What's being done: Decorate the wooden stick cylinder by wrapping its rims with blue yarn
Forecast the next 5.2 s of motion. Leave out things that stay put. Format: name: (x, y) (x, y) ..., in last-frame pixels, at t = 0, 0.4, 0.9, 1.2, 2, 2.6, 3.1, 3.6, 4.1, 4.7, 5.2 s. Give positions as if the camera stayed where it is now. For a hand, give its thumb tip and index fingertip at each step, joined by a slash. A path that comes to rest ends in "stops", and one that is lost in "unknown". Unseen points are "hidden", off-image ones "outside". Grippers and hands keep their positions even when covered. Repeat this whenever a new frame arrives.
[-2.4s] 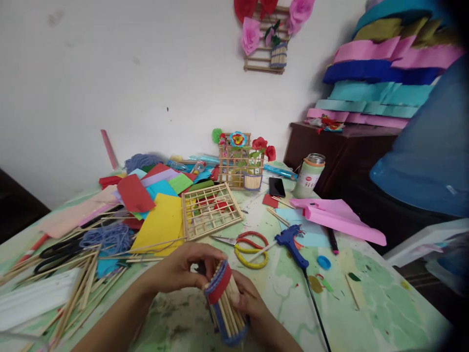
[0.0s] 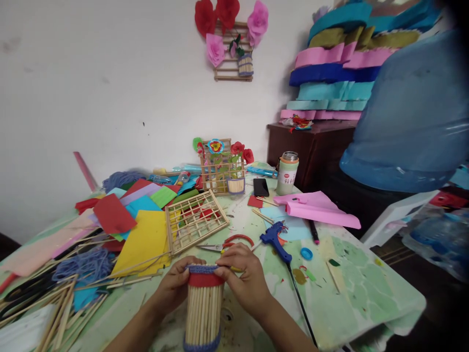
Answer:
wooden stick cylinder with red band and blue yarn rims: (204, 307) (203, 306) (203, 305) (201, 297) (198, 289) (195, 283) (201, 285) (202, 287) (210, 286) (220, 286) (220, 287)
right hand: (217, 266)/(213, 264) (222, 259)/(217, 261) (224, 263)/(218, 266) (223, 265)/(223, 269) (200, 274)/(209, 284) (215, 257)/(214, 256) (221, 253)/(217, 252) (226, 253)/(224, 259) (218, 252)/(214, 242) (216, 256)/(219, 269) (217, 257)/(217, 267)

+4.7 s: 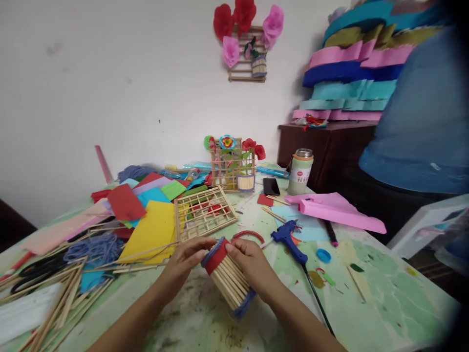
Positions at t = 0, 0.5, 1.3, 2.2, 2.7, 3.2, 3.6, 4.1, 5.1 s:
wooden stick cylinder with red band and blue yarn rims: (229, 278) (229, 279) (226, 287) (226, 285) (226, 287) (228, 278) (226, 278) (226, 279) (227, 282)
left hand: (204, 250)/(212, 241) (212, 253)/(217, 255) (217, 259)/(218, 259) (217, 256)/(218, 257) (218, 259)/(219, 260) (213, 253)/(217, 250) (213, 255)/(216, 253) (216, 259)/(218, 257) (207, 251)/(210, 250)
right hand: (226, 245)/(228, 260) (226, 248)/(226, 259) (225, 254)/(222, 256) (231, 244)/(228, 249) (225, 255)/(224, 258) (240, 237)/(235, 241) (227, 249)/(222, 250) (228, 254)/(226, 256) (232, 241)/(226, 254)

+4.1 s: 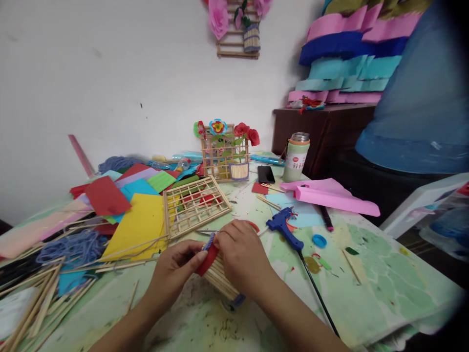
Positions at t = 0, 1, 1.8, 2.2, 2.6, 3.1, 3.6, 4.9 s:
wooden stick cylinder with red band and blue yarn rims: (218, 273) (220, 275) (217, 283) (219, 280) (224, 278) (221, 274) (214, 274) (212, 271)
left hand: (207, 252)/(210, 249) (197, 244)/(201, 243) (198, 245)/(201, 243) (201, 247)/(204, 246) (207, 252)/(210, 249) (206, 250)/(208, 247) (207, 251)/(210, 246) (206, 255)/(209, 252)
right hand: (220, 246)/(218, 248) (224, 233)/(217, 246) (223, 241)/(229, 252) (227, 236)/(227, 246) (224, 238)/(219, 249) (222, 243)/(214, 241) (212, 254)/(209, 261) (214, 252)/(210, 260)

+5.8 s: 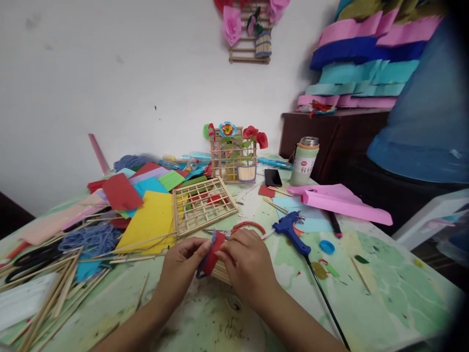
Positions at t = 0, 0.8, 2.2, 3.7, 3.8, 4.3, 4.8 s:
wooden stick cylinder with red band and blue yarn rims: (222, 266) (225, 267) (224, 267) (227, 275) (223, 272) (226, 272) (222, 265)
left hand: (212, 243)/(214, 242) (214, 246)/(215, 248) (213, 244)/(214, 247) (207, 246)/(213, 249) (207, 245)/(212, 248) (205, 245)/(214, 245) (203, 239)/(208, 234)
right hand: (220, 251)/(223, 256) (226, 235)/(225, 238) (230, 235)/(227, 240) (234, 225)/(216, 231) (232, 225)/(214, 227) (228, 233)/(212, 235) (237, 225)/(227, 226)

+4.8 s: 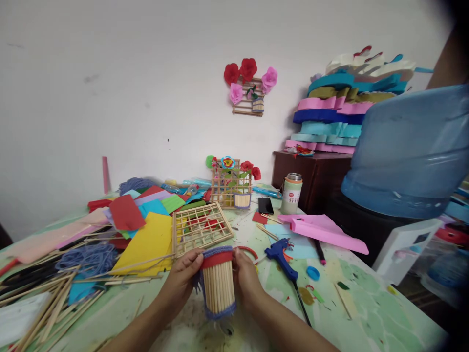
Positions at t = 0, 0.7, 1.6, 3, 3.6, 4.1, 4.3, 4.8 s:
wooden stick cylinder with red band and blue yarn rims: (218, 283) (202, 258) (204, 280) (211, 294) (214, 293) (218, 286) (219, 281) (216, 275)
left hand: (205, 255)/(208, 252) (180, 243)/(187, 233) (198, 259)/(206, 257) (204, 267)/(208, 264) (192, 254)/(195, 252) (178, 241)/(179, 252) (190, 244)/(191, 254) (202, 256)/(206, 256)
right hand: (233, 246)/(223, 248) (206, 307)/(200, 313) (228, 259)/(217, 251) (211, 275)/(213, 278) (212, 272)/(212, 274) (226, 255)/(221, 259) (229, 251)/(224, 252) (234, 248)/(229, 246)

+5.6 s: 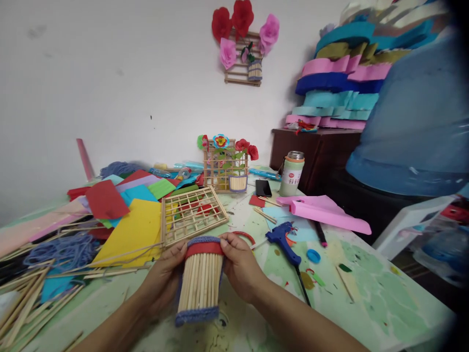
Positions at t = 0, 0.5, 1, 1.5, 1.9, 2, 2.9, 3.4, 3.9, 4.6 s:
wooden stick cylinder with red band and blue yarn rims: (201, 281) (202, 280) (201, 286) (200, 288) stops
left hand: (193, 245)/(198, 241) (194, 247)/(199, 240) (193, 252)/(202, 242) (193, 257)/(195, 261) (196, 259)/(200, 257) (197, 258)/(200, 259) (196, 256)/(197, 259) (196, 254)/(196, 258) (196, 254)/(197, 259) (198, 250)/(198, 257)
right hand: (219, 241)/(220, 244) (222, 239)/(222, 238) (213, 254)/(205, 250) (214, 246)/(209, 251) (211, 251)/(214, 249) (210, 251)/(214, 250) (205, 257)/(206, 254) (205, 258)/(204, 254) (210, 253)/(209, 257) (209, 248)/(213, 251)

